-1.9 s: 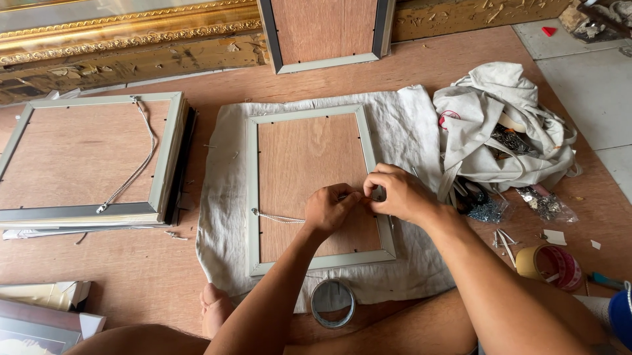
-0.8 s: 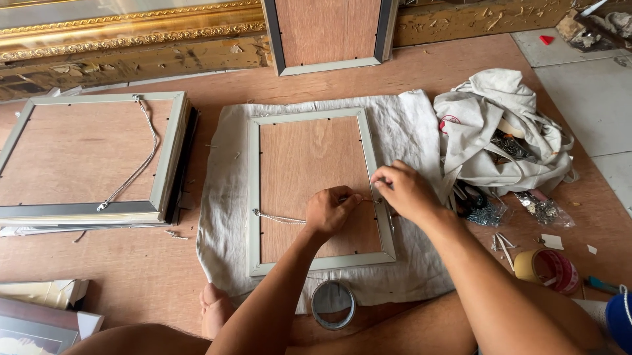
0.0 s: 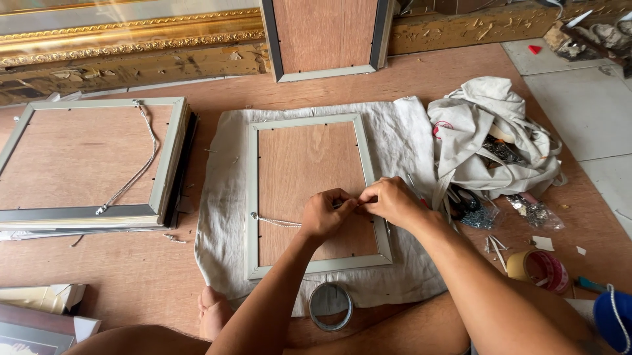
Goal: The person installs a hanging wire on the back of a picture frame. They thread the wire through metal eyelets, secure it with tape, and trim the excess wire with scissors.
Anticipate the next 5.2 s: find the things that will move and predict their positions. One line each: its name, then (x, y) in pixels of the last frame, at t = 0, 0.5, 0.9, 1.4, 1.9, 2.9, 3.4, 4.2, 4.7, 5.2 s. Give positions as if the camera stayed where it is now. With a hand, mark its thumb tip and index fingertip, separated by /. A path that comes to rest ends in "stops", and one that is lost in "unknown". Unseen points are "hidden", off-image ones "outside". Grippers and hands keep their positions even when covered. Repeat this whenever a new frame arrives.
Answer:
black-handled scissors: (458, 200) (458, 200) (468, 229) (361, 247) (379, 230) (372, 238) (367, 232) (367, 216) stops
right hand: (361, 206)/(363, 207) (449, 210)/(457, 197) (466, 247)/(482, 248) (371, 231)/(346, 270) (368, 235)/(387, 248) (381, 229)/(362, 268) (371, 225)/(355, 262) (372, 212)/(360, 242) stops

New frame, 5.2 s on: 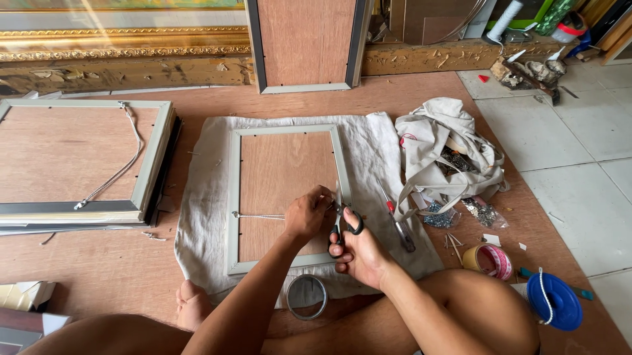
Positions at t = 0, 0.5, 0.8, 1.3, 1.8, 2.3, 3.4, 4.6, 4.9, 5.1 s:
black-handled scissors: (341, 211) (341, 210) (340, 210) (340, 211) (373, 193) (361, 215) (357, 219) (351, 224) stops
left hand: (325, 200)/(330, 200) (326, 199)/(329, 199) (326, 200)/(329, 200) (325, 200)/(329, 200) (312, 179)/(309, 192) (335, 209)/(332, 208) (338, 202)/(339, 197) (339, 206)/(337, 205) stops
right hand: (347, 204)/(333, 238) (348, 203)/(335, 236) (348, 203)/(333, 236) (348, 204)/(339, 234) (370, 190)/(357, 210) (354, 225)/(364, 242) (360, 235)/(378, 247) (349, 236)/(372, 251) (349, 239)/(370, 257) (344, 238)/(368, 255)

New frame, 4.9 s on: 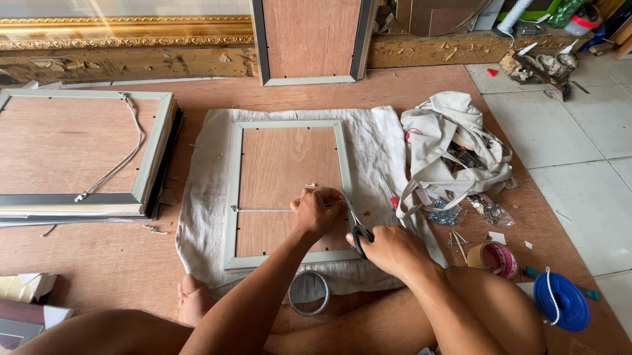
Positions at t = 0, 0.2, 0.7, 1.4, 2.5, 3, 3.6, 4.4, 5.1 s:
black-handled scissors: (355, 223) (355, 223) (353, 223) (351, 223) (349, 221) (349, 221) (350, 222) (386, 200) (398, 211)
left hand: (345, 203)/(343, 201) (344, 204)/(341, 202) (344, 207)/(343, 205) (343, 208)/(342, 205) (342, 207)/(341, 205) (342, 206)/(342, 204) (341, 205)/(341, 203) (310, 194)/(310, 193) (333, 211)/(327, 206)
right hand: (354, 236)/(375, 255) (349, 236)/(372, 253) (351, 235)/(368, 256) (345, 233)/(370, 259) (348, 232)/(366, 256) (340, 233)/(361, 260) (345, 233)/(359, 256) (375, 212)/(390, 219) (358, 222)/(360, 217)

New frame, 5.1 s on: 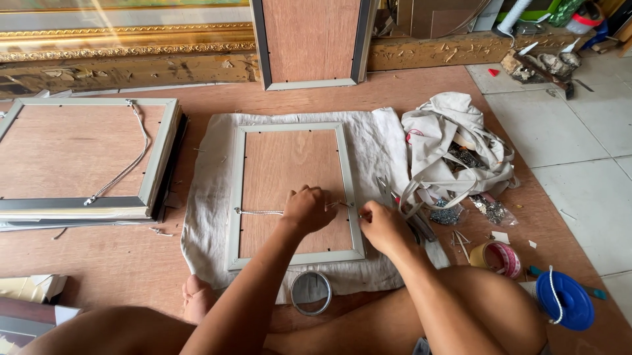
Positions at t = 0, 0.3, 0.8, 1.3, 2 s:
light gray picture frame with plywood back: (293, 193) (293, 193) (297, 190) (316, 123) (291, 121)
white hanging cord: (288, 212) (294, 228) (299, 230) (307, 191) hidden
left hand: (334, 211)/(328, 207) (313, 264)/(304, 232) (302, 263)/(305, 239) (298, 226)/(309, 199) (326, 174)/(313, 154)
right hand: (358, 222)/(361, 217) (344, 226)/(347, 222) (349, 223)/(359, 205) (357, 178)/(365, 178) (338, 227)/(342, 190)

